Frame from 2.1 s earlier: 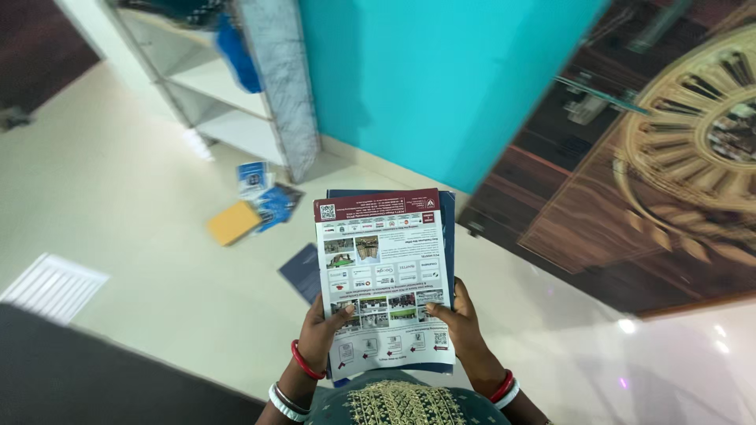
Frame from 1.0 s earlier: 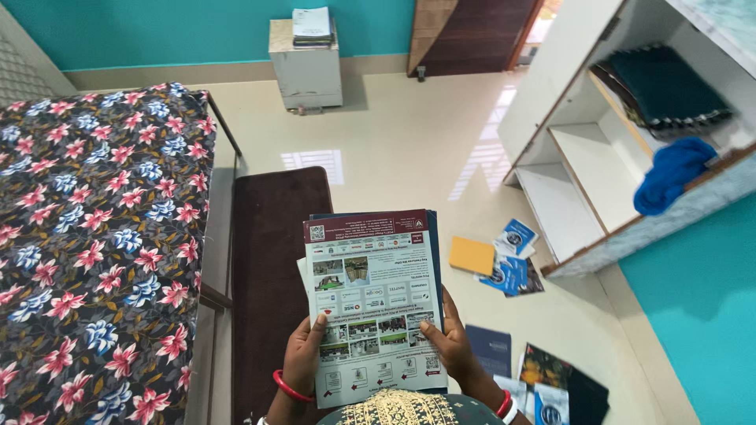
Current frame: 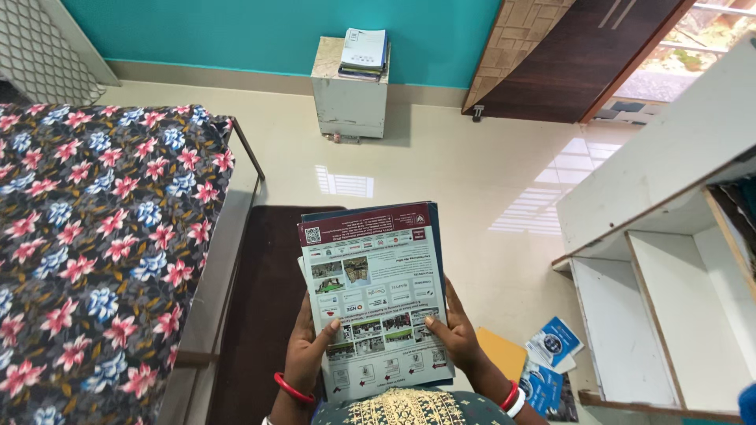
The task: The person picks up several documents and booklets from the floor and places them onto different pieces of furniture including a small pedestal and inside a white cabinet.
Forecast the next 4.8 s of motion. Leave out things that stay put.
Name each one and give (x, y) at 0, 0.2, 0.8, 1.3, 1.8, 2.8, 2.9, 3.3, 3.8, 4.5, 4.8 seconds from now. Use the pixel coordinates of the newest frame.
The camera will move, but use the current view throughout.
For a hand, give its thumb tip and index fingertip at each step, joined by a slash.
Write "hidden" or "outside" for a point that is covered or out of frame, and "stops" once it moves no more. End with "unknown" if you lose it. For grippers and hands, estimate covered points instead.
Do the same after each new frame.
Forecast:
stack of documents with maroon-and-white brochure on top: (374, 301) (357, 242) (343, 133) (350, 67) (341, 25) (357, 35) (357, 39) (364, 46) (367, 47) (332, 43) (332, 43)
left hand: (337, 322)/(319, 286) (315, 252)/(308, 224) (311, 149)/(311, 142) (326, 86)/(317, 82) (321, 43)/(319, 47) (342, 59)/(336, 56) (343, 60)/(336, 56) (349, 62)/(344, 58) (358, 65)/(348, 58) (337, 73)/(334, 72) (360, 81)/(363, 84)
right hand: (429, 320)/(439, 274) (406, 263)/(419, 222) (378, 153)/(390, 131) (381, 76)/(383, 58) (371, 39)/(372, 34) (376, 45)/(378, 41) (377, 51)/(378, 48) (379, 62)/(381, 59) (379, 65)/(388, 61) (379, 82)/(381, 87) (384, 102)/(387, 106)

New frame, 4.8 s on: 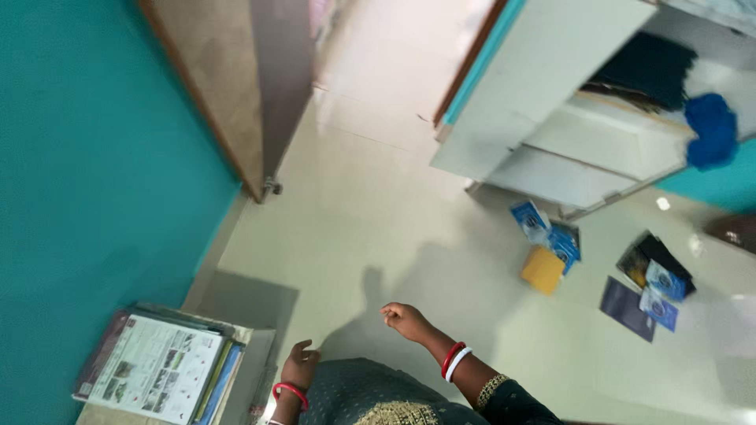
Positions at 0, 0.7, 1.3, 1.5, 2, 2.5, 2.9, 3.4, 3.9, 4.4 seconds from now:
left hand: (320, 346)/(311, 337) (545, 407)/(539, 392) (599, 338)/(572, 341) (624, 312)/(594, 316) (650, 326)/(631, 329) outside outside outside outside outside
right hand: (386, 322)/(382, 314) outside (638, 399)/(628, 389) (646, 380)/(635, 370) (677, 395)/(664, 384) outside outside outside outside outside

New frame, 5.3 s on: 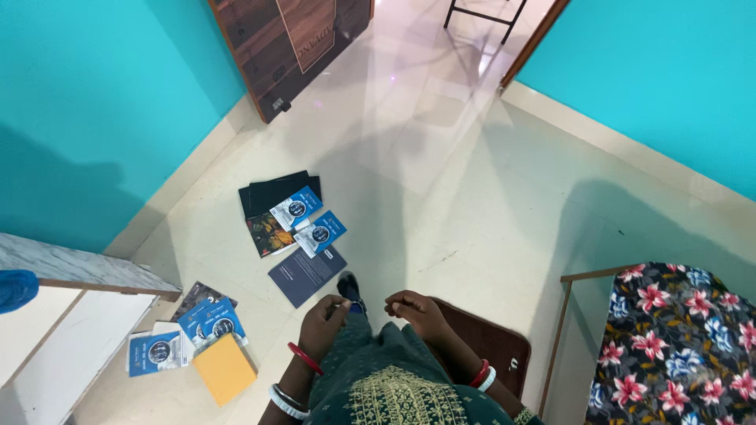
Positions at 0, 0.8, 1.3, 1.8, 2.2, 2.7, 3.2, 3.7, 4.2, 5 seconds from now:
blue-and-white pamphlet: (320, 234) (320, 234) (320, 234) (320, 234) (320, 234) (320, 234) (320, 234) (320, 234) (320, 234) (298, 225)
blue-and-white pamphlet: (297, 208) (297, 208) (297, 208) (297, 208) (297, 208) (297, 208) (297, 208) (297, 208) (281, 198) (298, 223)
left hand: (347, 305)/(348, 305) (341, 139)/(340, 147) (344, 112)/(344, 120) (349, 112)/(344, 122) (316, 167)/(311, 177) (286, 244)/(284, 254) (262, 245)/(265, 252) (306, 234)/(310, 232) (309, 242)/(309, 246) (289, 223)/(288, 228)
right hand: (397, 306)/(388, 302) (376, 154)/(370, 156) (385, 96)/(380, 100) (358, 85)/(352, 92) (299, 136)/(297, 144) (248, 171)/(245, 178) (231, 177)/(231, 183) (260, 190)/(259, 192) (279, 189)/(268, 179) (291, 205)/(285, 204)

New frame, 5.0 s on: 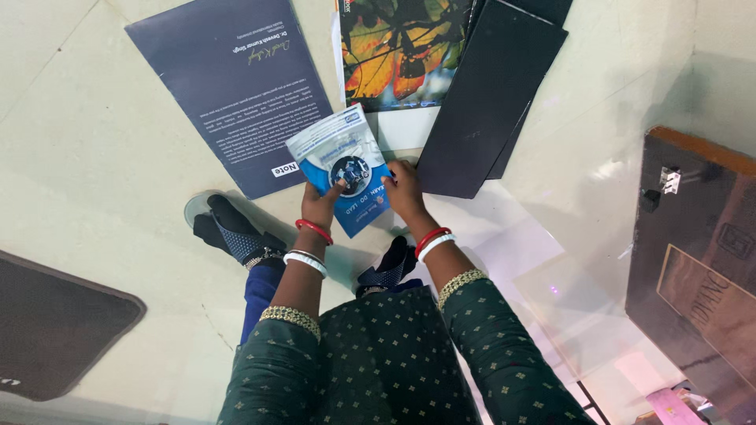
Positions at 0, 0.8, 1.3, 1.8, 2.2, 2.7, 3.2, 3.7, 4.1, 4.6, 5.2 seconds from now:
dark navy booklet: (234, 92) (254, 110) (285, 165) (284, 288) outside hidden hidden hidden hidden hidden hidden
blue-and-white pamphlet: (344, 174) (275, 137) (287, 188) (234, 365) outside hidden hidden hidden hidden hidden hidden
left hand: (338, 182)/(328, 173) (244, 176)/(198, 184) (258, 234)/(253, 227) outside/(216, 409) outside unknown
right hand: (382, 178)/(387, 166) (324, 169)/(343, 128) (327, 212)/(330, 196) (295, 384)/(294, 335) unknown

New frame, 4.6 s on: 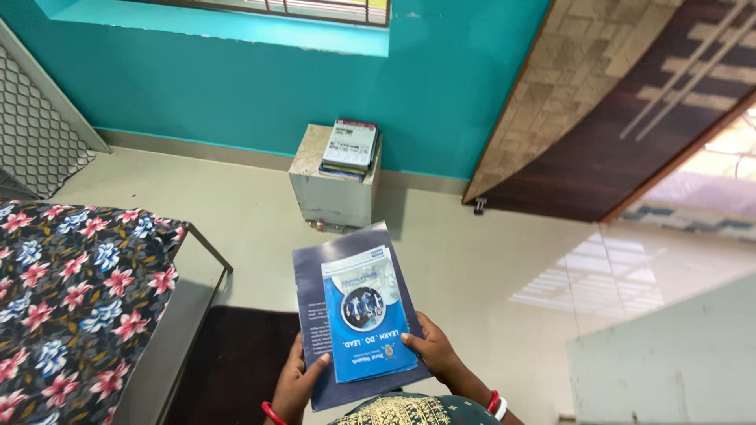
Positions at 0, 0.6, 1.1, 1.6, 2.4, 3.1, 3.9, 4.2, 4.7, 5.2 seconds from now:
dark navy booklet: (360, 315) (347, 220) (327, 129) (341, 124) (352, 148) (359, 145) (346, 127) (346, 127) hidden hidden
blue-and-white pamphlet: (365, 314) (352, 216) (333, 126) (345, 121) (355, 147) (360, 143) (349, 125) (349, 125) hidden hidden
left hand: (327, 358)/(316, 327) (328, 265)/(306, 248) (313, 175)/(292, 153) (331, 168)/(311, 152) (339, 187)/(329, 181) (340, 180)/(335, 180) (324, 196)/(324, 201) (339, 182)/(341, 182) (382, 283)/(388, 289) (334, 370)/(341, 376)
right hand: (404, 336)/(399, 318) (386, 250)/(385, 241) (363, 169)/(365, 164) (371, 168)/(374, 165) (370, 184)/(372, 184) (370, 183)/(375, 182) (367, 191)/(366, 196) (392, 203)/(391, 205) (375, 354)/(375, 354) outside

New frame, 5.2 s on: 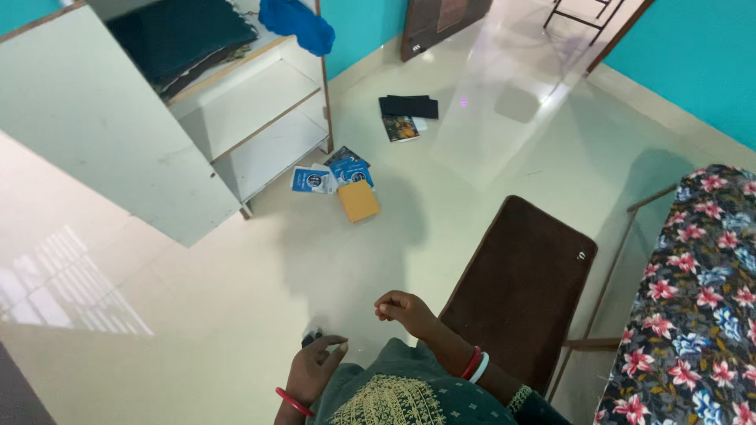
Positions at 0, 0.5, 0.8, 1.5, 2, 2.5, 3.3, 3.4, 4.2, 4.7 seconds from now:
left hand: (346, 343)/(344, 338) (306, 266)/(305, 254) (322, 248)/(327, 239) (424, 180)/(419, 179) (441, 132)/(436, 132) (452, 47)/(449, 50) outside/(534, 2) outside outside outside
right hand: (381, 306)/(377, 307) (358, 254)/(353, 255) (364, 245)/(359, 246) (457, 177)/(450, 181) (469, 140)/(461, 144) (474, 52)/(467, 56) outside/(546, 5) outside outside outside

